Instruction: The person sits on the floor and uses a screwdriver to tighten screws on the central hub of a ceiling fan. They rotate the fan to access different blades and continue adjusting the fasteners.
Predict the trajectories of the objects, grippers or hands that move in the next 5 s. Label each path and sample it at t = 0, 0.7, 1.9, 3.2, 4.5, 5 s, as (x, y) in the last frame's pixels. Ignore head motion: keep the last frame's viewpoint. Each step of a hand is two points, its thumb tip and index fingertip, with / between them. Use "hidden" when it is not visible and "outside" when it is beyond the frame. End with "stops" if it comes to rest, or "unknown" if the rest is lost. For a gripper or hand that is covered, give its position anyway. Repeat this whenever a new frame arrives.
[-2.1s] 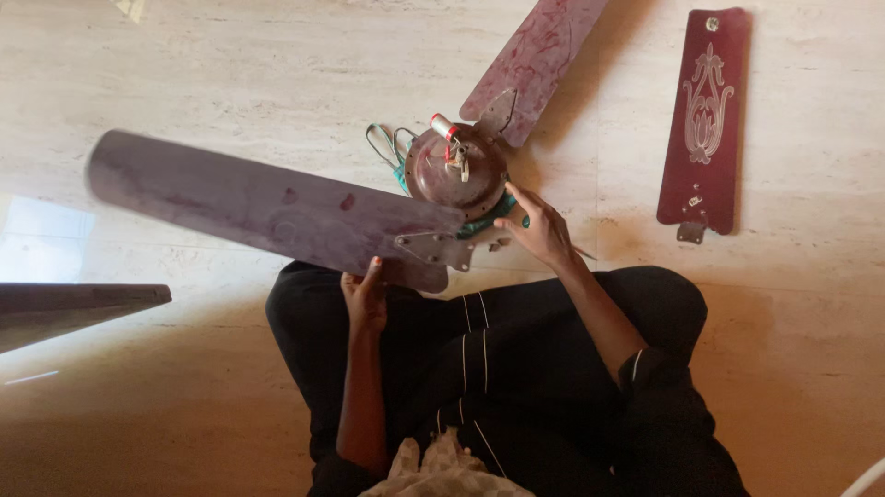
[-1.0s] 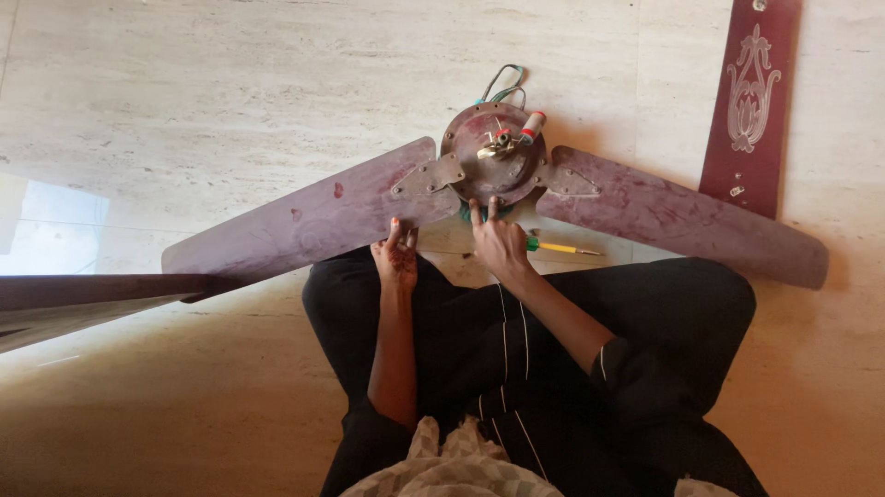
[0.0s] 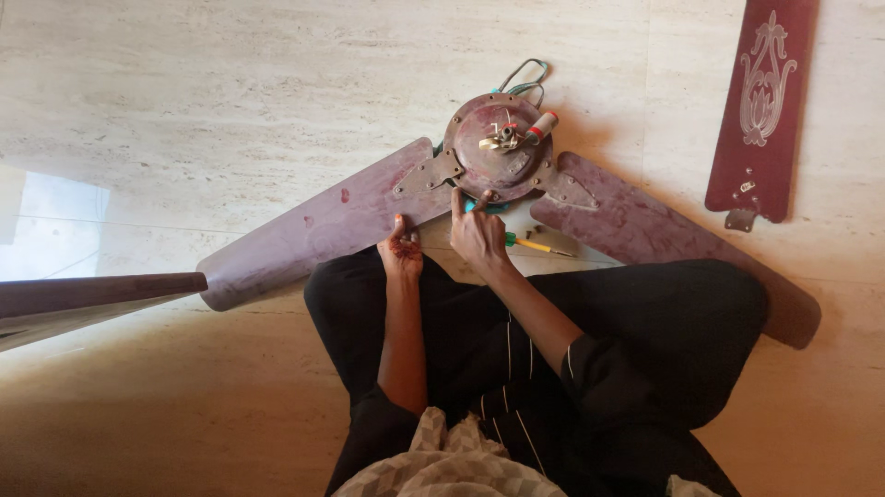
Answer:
green and yellow screwdriver: (527, 243) (523, 236) (538, 272) (533, 189) (527, 208) (529, 192)
left hand: (396, 217)/(392, 217) (400, 219)/(395, 219) (399, 218)/(393, 218) (403, 215)/(400, 221) (401, 220)/(400, 217) (435, 241)/(423, 242)
right hand: (465, 221)/(462, 181) (464, 219)/(463, 170) (479, 264)/(477, 264) (461, 170)/(458, 170) (455, 171)/(469, 172) (466, 165)/(468, 156)

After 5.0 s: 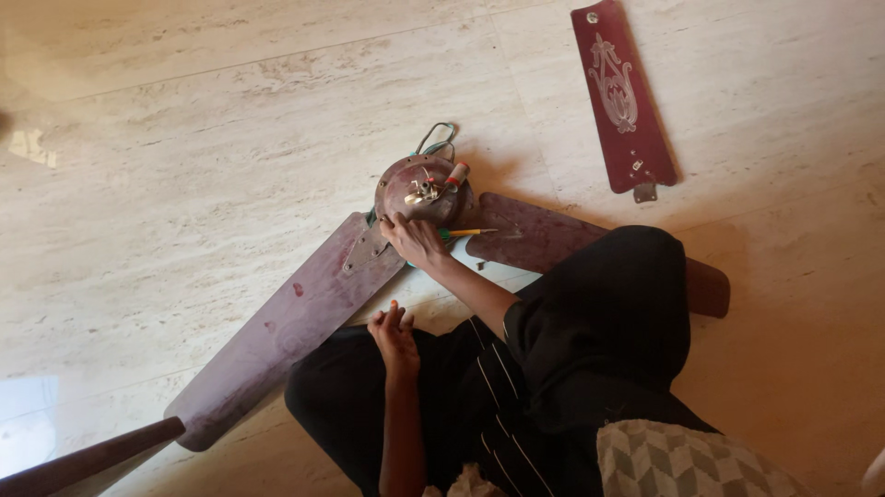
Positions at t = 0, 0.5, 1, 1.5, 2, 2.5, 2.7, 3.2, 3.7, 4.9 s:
green and yellow screwdriver: (458, 233) (462, 238) (458, 245) (458, 246) (464, 243) (466, 243) (464, 240) (462, 246) (461, 234) (409, 220)
left hand: (392, 306)/(382, 311) (393, 267)/(373, 240) (405, 273)/(377, 242) (412, 274)/(380, 241) (413, 277)/(379, 239) (405, 272)/(383, 242) (406, 272)/(382, 241) (407, 273)/(384, 240) (397, 273)/(369, 242) (378, 277)/(376, 243)

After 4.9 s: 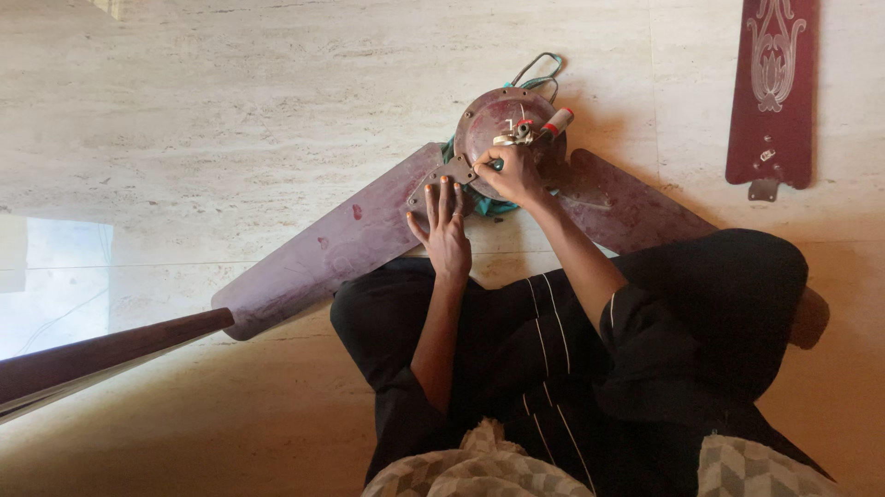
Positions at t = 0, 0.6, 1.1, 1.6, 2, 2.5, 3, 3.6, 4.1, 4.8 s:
green and yellow screwdriver: (498, 164) (495, 167) (491, 170) (488, 170) (546, 219) (545, 223) (545, 225) (546, 223) (495, 175) (529, 209)
left hand: (449, 219)/(457, 182) (449, 222)/(458, 181) (446, 227)/(459, 182) (449, 231)/(461, 183) (456, 230)/(469, 183) (478, 222)/(476, 184) (481, 222)/(473, 186) (483, 226)/(471, 187) (480, 219)/(473, 183) (482, 218)/(476, 182)
right hand: (476, 167)/(478, 165) (477, 169)/(479, 167) (477, 171)/(479, 169) (478, 171)/(483, 174) (477, 174)/(491, 177) (477, 178)/(489, 176) (474, 179)/(482, 178) (472, 179)/(484, 179) (478, 167)/(483, 170) (507, 219)/(525, 195)

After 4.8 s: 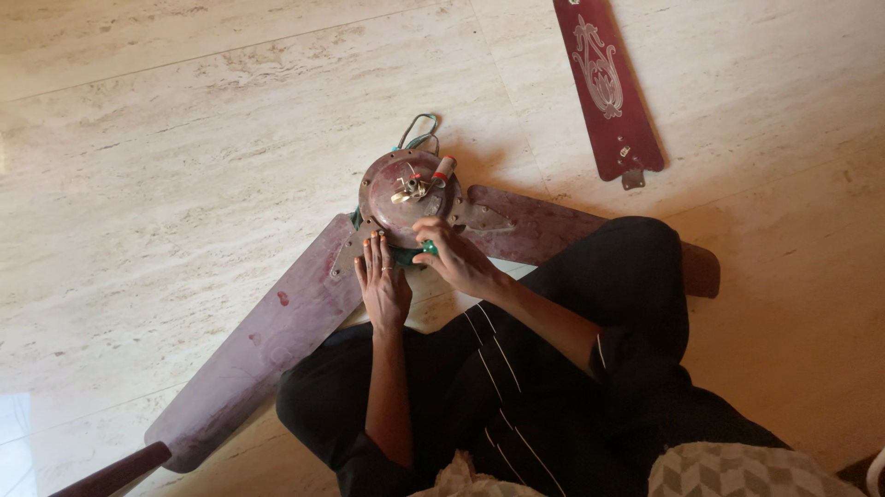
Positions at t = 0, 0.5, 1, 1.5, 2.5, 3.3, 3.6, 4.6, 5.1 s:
green and yellow screwdriver: (430, 248) (432, 239) (432, 241) (412, 234) (396, 235) (376, 217) (373, 212) (355, 220) (375, 215)
left hand: (397, 268)/(380, 237) (394, 268)/(376, 237) (394, 269)/(372, 235) (399, 269)/(359, 236) (404, 267)/(372, 232) (398, 263)/(357, 234) (393, 238)/(368, 221) (362, 227)/(364, 225) (380, 228)/(369, 205)
right hand: (414, 263)/(422, 238) (423, 249)/(429, 229) (422, 251)/(428, 229) (414, 239)/(420, 224) (403, 238)/(407, 234) (372, 228)/(365, 210) (349, 229)/(357, 196) (352, 233)/(336, 217) (362, 221)/(352, 207)

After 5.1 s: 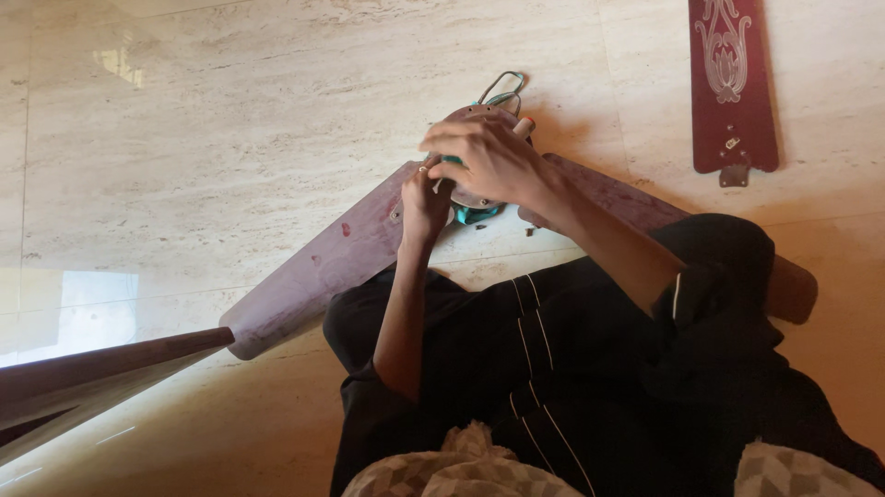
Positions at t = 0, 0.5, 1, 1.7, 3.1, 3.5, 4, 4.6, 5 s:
green and yellow screwdriver: (447, 163) (433, 162) (432, 165) (429, 167) (432, 159) (433, 169) hidden hidden hidden
left hand: (451, 178)/(444, 152) (437, 177)/(431, 156) (439, 175)/(431, 153) (440, 177)/(422, 142) (441, 172)/(428, 150) (439, 179)/(440, 166) (444, 189)/(445, 182) (468, 195)/(466, 180) (474, 234)/(443, 195)
right hand: (431, 165)/(424, 149) (433, 175)/(437, 146) (423, 183)/(448, 150) (426, 178)/(419, 146) (433, 166)/(437, 143) (432, 160)/(437, 144) (460, 179)/(471, 168) (461, 194)/(470, 195) (462, 165)/(471, 161)

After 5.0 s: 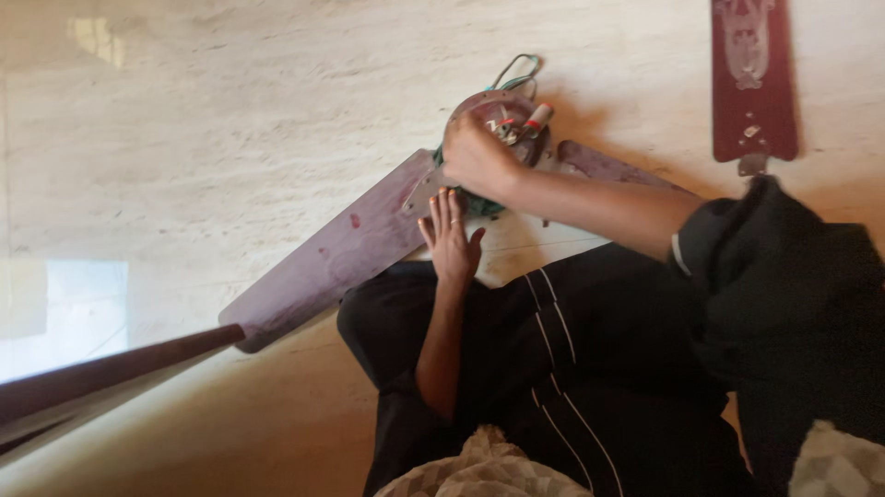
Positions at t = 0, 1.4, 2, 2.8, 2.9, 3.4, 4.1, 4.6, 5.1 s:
dusty maroon fan blade with metal bracket: (339, 251) (323, 261) (314, 265) (299, 255) stops
left hand: (482, 230)/(450, 192) (463, 212)/(437, 181) (461, 210)/(430, 178) (466, 211)/(433, 180) (466, 211)/(434, 179) (468, 211)/(435, 178) (468, 211)/(436, 179) (467, 211)/(435, 179) (470, 210)/(442, 178)
right hand: (473, 160)/(481, 157) (465, 162)/(471, 159) (485, 156)/(487, 153) (494, 146)/(501, 137) (501, 142)/(507, 138) (498, 160)/(507, 159) (494, 167)/(501, 167) (484, 172)/(493, 166) (486, 190)/(493, 186)

